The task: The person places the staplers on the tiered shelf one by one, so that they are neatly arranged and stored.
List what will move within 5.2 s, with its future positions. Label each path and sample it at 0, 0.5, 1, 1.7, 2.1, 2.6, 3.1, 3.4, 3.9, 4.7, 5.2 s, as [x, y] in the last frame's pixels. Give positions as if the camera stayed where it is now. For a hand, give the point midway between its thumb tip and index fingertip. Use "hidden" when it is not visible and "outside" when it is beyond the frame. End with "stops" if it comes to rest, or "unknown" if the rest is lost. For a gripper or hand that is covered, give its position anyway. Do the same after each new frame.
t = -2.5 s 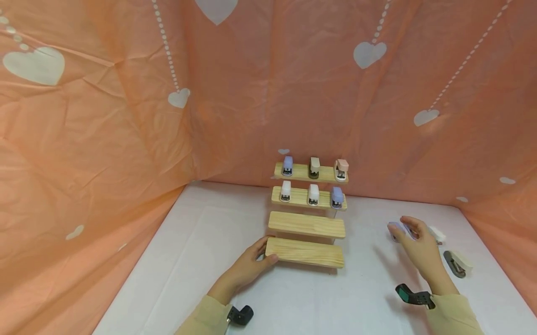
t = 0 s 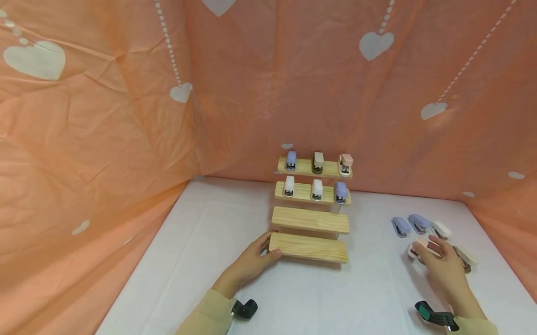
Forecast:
pink mini stapler: [419, 248] [399, 232] [372, 228] [333, 221] [304, 218] [289, 211] stops
right hand: [422, 240] [399, 229] [371, 228] [332, 222] [301, 219] [286, 215] [285, 214] [284, 214] [287, 214] [364, 220] [393, 217]

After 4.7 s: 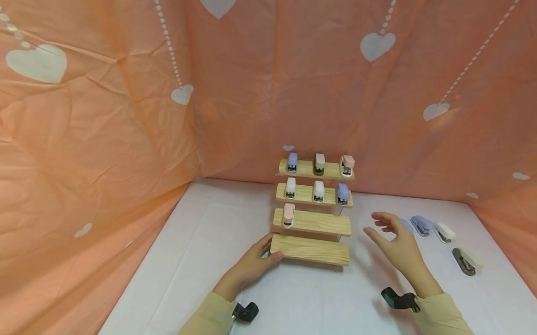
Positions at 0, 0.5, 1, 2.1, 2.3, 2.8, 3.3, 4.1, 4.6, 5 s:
lavender mini stapler: [405, 225] [405, 225] [405, 225] [404, 228] [403, 228] [398, 226] [390, 225] [389, 230] [383, 228] [368, 227]
right hand: [366, 221] [396, 219] [401, 219] [402, 224] [401, 224] [399, 225] [388, 223] [385, 228] [378, 226] [364, 228]

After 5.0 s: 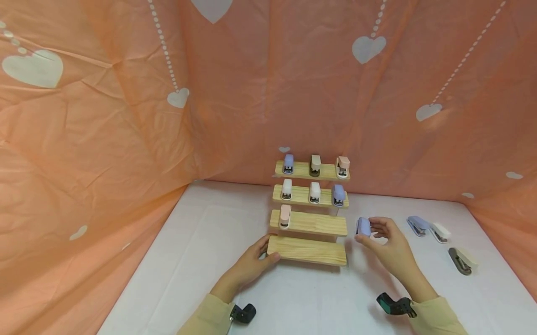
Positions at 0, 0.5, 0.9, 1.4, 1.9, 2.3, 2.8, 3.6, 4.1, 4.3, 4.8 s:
lavender mini stapler: [363, 227] [338, 227] [319, 222] [315, 218] stops
right hand: [360, 228] [336, 230] [317, 225] [311, 223] [311, 227] [314, 228] [347, 226] [409, 213] [415, 215] [413, 219] [412, 222]

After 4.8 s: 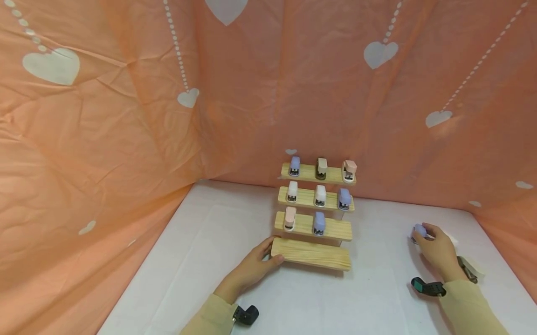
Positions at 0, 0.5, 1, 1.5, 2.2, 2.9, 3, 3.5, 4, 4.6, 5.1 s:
lavender mini stapler: [419, 232] [417, 233] [411, 236] [388, 228] [359, 226] [343, 225] stops
right hand: [417, 229] [415, 231] [410, 232] [385, 227] [354, 227] [339, 223] [339, 223] [338, 226] [343, 227] [391, 233] [440, 239]

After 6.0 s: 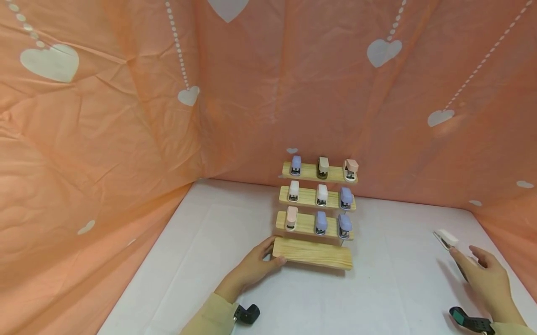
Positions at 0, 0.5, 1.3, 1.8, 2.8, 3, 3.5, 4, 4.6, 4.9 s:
beige and olive mini stapler: [470, 267] [468, 269] [464, 269] [460, 267] [403, 252] [382, 251] [348, 255] [330, 252] [301, 249] [292, 245]
right hand: [464, 249] [471, 253] [464, 255] [458, 260] [400, 248] [379, 248] [346, 256] [326, 254] [299, 255] [289, 253]

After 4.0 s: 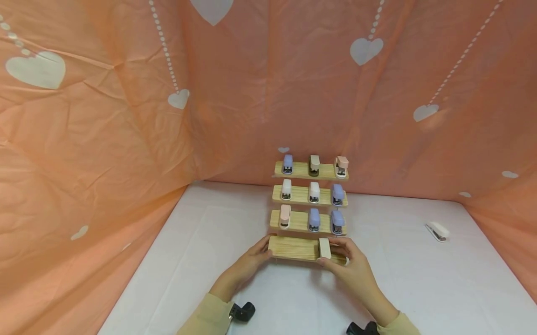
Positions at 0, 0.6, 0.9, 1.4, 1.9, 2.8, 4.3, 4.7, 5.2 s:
beige and olive mini stapler: [324, 248] [296, 247] [287, 243] stops
right hand: [320, 250] [293, 252] [284, 250] [287, 257] [284, 256] [337, 255] [425, 223] [426, 226] [428, 227]

